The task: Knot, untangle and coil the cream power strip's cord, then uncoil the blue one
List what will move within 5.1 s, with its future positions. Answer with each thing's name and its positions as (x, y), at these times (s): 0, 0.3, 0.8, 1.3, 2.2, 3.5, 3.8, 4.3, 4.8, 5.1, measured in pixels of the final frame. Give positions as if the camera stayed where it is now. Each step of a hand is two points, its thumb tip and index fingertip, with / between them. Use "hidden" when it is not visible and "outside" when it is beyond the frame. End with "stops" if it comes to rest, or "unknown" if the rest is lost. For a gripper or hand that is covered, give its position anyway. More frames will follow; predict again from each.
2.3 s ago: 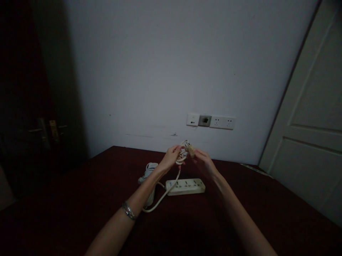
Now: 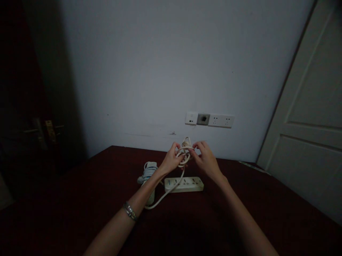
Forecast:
cream power strip with cord: (185, 154) (186, 155) (190, 160) (195, 160) (198, 164) (185, 166) (184, 167) (190, 178) (191, 180) (189, 177)
left hand: (187, 155)/(181, 150) (184, 157)/(184, 155) (188, 164)/(192, 161) (193, 171)/(187, 155) (194, 154)/(189, 150) (180, 156)/(187, 155) (185, 156)/(191, 161) (195, 170)/(195, 175) (193, 181)/(193, 184) (192, 181)/(186, 170)
right hand: (190, 150)/(191, 149) (189, 153)/(190, 154) (190, 153)/(192, 157) (198, 145)/(198, 150) (201, 141)/(200, 146) (186, 150)/(184, 151) (185, 155)/(187, 159) (189, 150)/(186, 151) unknown

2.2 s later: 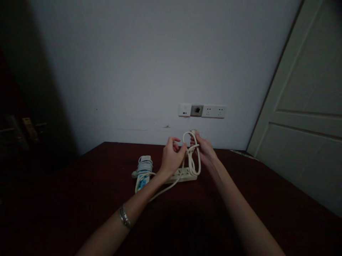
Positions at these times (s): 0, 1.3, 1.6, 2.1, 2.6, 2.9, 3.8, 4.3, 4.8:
cream power strip with cord: (191, 155) (178, 157) (178, 159) (184, 169) (184, 171) (183, 168) (187, 166) (184, 166) (182, 166)
left hand: (187, 146)/(182, 142) (173, 148)/(181, 147) (179, 148)/(185, 152) (189, 161)/(189, 166) (187, 172)/(187, 174) (186, 172)/(180, 162) (185, 174)/(185, 181) (175, 164)/(177, 164) unknown
right hand: (195, 133)/(193, 138) (179, 142)/(177, 143) (179, 147)/(181, 151) (183, 143)/(180, 143) unknown

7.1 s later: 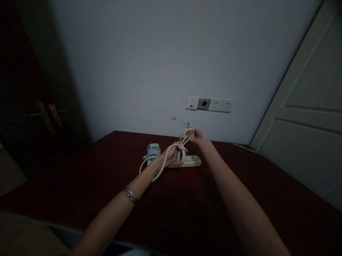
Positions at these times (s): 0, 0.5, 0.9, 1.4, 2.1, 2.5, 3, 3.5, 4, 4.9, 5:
cream power strip with cord: (181, 150) (185, 145) (185, 143) (196, 147) (206, 157) (205, 160) (193, 156) (185, 161) (185, 161) (180, 170) (179, 170)
left hand: (181, 145)/(188, 149) (183, 152)/(187, 149) (178, 155)/(185, 149) (187, 160)/(196, 157) (173, 159)/(171, 155) (177, 170)/(169, 166) (183, 160)/(183, 175) (168, 132)/(171, 137) (181, 133)/(177, 128) (186, 139)/(178, 141) (187, 139)/(178, 141)
right hand: (190, 124)/(186, 124) (200, 134)/(198, 133) (199, 149)/(199, 147) (190, 160)/(190, 135) (234, 141)/(233, 133) (234, 142)/(235, 134) (231, 132)/(232, 137) (213, 142)/(215, 143) (185, 168)/(184, 163) (191, 157)/(188, 160) (184, 154)/(183, 150)

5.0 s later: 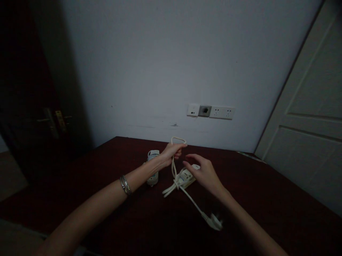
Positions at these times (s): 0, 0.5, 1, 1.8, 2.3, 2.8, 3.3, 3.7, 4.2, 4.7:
cream power strip with cord: (180, 179) (174, 180) (174, 182) (178, 188) (181, 188) (184, 189) (184, 189) (185, 191) (187, 190) (187, 190)
left hand: (188, 146)/(179, 148) (183, 141)/(179, 145) (176, 144)/(174, 146) (168, 150)/(179, 149) (157, 155)/(163, 157) (152, 176)/(156, 180) (162, 160)/(168, 147) (172, 161)/(185, 158) (175, 156)/(174, 161) (174, 154)/(167, 161)
right hand: (184, 163)/(184, 158) (168, 172)/(177, 176) (168, 168)/(169, 169) (168, 170)/(166, 171) (171, 167)/(169, 169) (173, 167)/(171, 169) (174, 167)/(172, 169) (176, 164)/(174, 175) (177, 161)/(173, 170) (179, 159)/(175, 164)

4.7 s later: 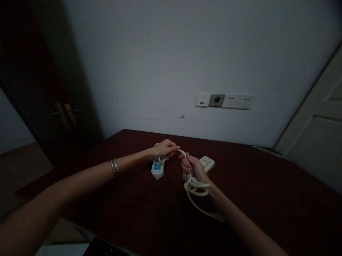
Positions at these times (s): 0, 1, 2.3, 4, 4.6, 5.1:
cream power strip with cord: (194, 186) (193, 186) (190, 189) stops
left hand: (181, 148)/(173, 155) (172, 141)/(170, 156) (168, 160)/(168, 162) (190, 166)/(181, 166) (180, 168)/(186, 153) (181, 157)/(181, 158)
right hand: (186, 154)/(181, 158) (186, 155)/(185, 160) (184, 157)/(183, 163) (185, 161)/(181, 167) (183, 156)/(179, 164) (180, 161)/(179, 163)

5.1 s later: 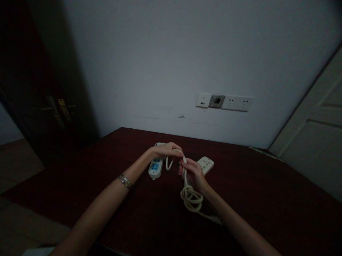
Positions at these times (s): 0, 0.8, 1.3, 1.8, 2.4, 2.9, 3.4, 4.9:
cream power strip with cord: (190, 193) (195, 185) (201, 172) (202, 167) (198, 171) (193, 173) (198, 174) (197, 171)
left hand: (183, 157)/(182, 158) (186, 156)/(182, 158) (188, 161)/(182, 164) (185, 157)/(183, 164) (185, 148)/(180, 155) (186, 152)/(187, 155) (191, 154)/(189, 154) (188, 159)/(189, 157)
right hand: (182, 162)/(180, 164) (218, 218)/(211, 218) (232, 173)/(232, 172) (233, 158)/(237, 157) (217, 184)/(220, 182) (177, 195)/(172, 201) (182, 193)/(180, 197) (205, 170)/(209, 176)

